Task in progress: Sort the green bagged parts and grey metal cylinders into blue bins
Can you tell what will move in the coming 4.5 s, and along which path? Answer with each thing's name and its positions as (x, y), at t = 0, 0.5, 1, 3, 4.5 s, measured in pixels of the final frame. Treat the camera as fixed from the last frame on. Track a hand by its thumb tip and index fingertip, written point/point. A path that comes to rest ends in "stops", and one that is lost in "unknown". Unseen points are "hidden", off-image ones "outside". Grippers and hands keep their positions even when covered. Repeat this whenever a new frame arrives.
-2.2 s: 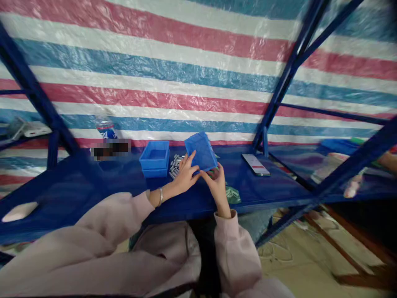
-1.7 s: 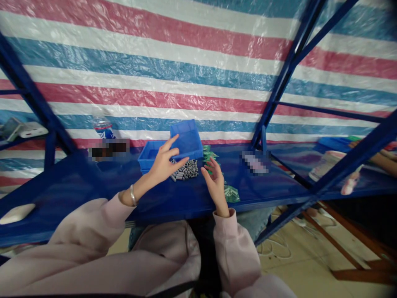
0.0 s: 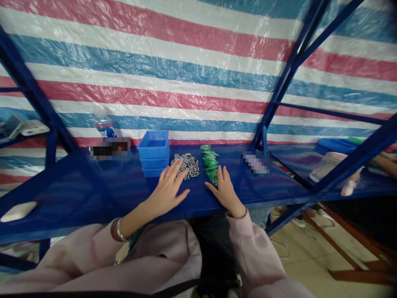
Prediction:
left hand: (187, 188)/(189, 171) (218, 201)/(224, 187) (220, 195)/(223, 183) (188, 183)/(187, 167) (187, 179)/(184, 164)
right hand: (205, 181)/(218, 165) (211, 154)/(208, 150) (196, 147)/(199, 149) (176, 186)/(171, 171) (191, 180)/(184, 173)

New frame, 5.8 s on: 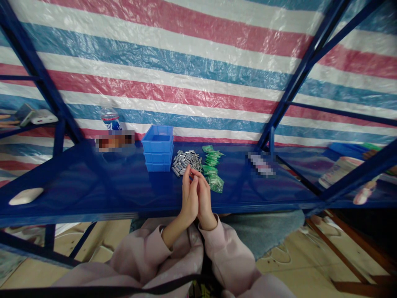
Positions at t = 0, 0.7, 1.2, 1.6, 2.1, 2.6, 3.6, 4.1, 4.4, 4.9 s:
left hand: (193, 178)/(191, 166) (194, 179)/(197, 164) (194, 180)/(197, 165) (195, 179)/(197, 165) (195, 179)/(197, 164) (195, 180)/(199, 165) (195, 180)/(199, 165) (192, 171)/(189, 158) (172, 149)/(159, 133) (168, 145)/(159, 140)

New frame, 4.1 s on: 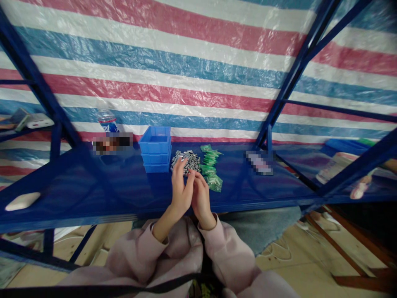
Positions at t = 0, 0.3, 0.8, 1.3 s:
blue plastic bin: (156, 140) (156, 140) (155, 138) (148, 168)
left hand: (190, 171)/(187, 158) (169, 149)/(156, 134) (166, 146)/(156, 141) (128, 177)/(122, 171)
right hand: (194, 177)/(190, 172) (193, 176)/(190, 171) (192, 176)/(190, 171) (206, 175)/(200, 169)

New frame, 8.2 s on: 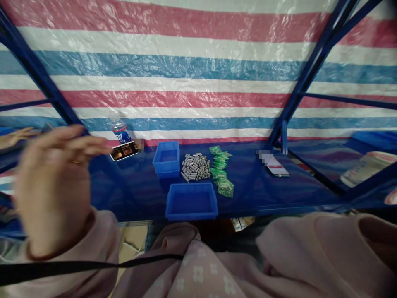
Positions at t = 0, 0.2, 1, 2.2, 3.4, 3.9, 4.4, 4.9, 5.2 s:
blue plastic bin: (192, 201) (192, 201) (205, 198) (209, 194) (206, 196) stops
green bagged part: (226, 189) (226, 189) (237, 177) (188, 197) stops
green bagged part: hidden hidden (229, 184) (229, 184) (229, 183) (229, 183) (237, 179) (206, 181) (200, 182)

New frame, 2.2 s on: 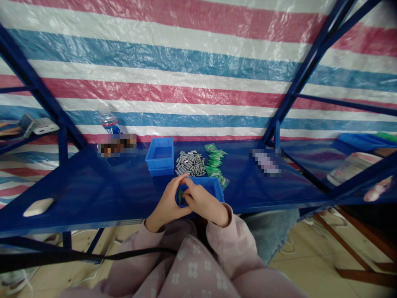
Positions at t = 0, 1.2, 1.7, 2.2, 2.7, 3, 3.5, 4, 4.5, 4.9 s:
green bagged part: (223, 181) (223, 180) (223, 181) (231, 176) (200, 179) (194, 180) (192, 191) (181, 194) stops
left hand: (191, 203)/(189, 175) (187, 192)/(190, 179) (187, 192)/(190, 179) stops
right hand: (187, 195)/(177, 184) (222, 183)/(225, 180) (220, 184)/(224, 178) (230, 179)/(234, 171) (199, 183)/(205, 185) (199, 182)/(197, 184) (195, 187)/(196, 196) (184, 188)/(185, 196) (198, 175)/(195, 187) (225, 178)/(221, 173)

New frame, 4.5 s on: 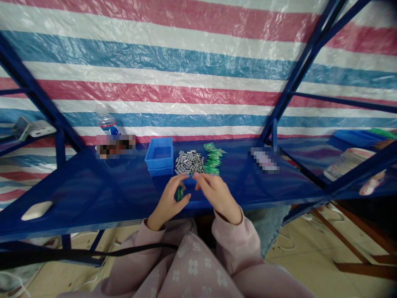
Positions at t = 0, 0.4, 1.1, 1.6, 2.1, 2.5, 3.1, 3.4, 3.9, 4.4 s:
green bagged part: hidden (214, 172) (217, 172) (218, 173) (222, 175) (230, 174) (211, 180) (202, 191) (197, 193) (187, 193)
right hand: (197, 174)/(195, 186) (224, 176)/(220, 172) (217, 176)/(220, 172) (216, 177)/(218, 179) (225, 176)/(227, 179) (233, 173)/(238, 176) (213, 180)/(217, 182) (206, 191)/(206, 192) (201, 194)/(203, 195) (195, 194)/(195, 196)

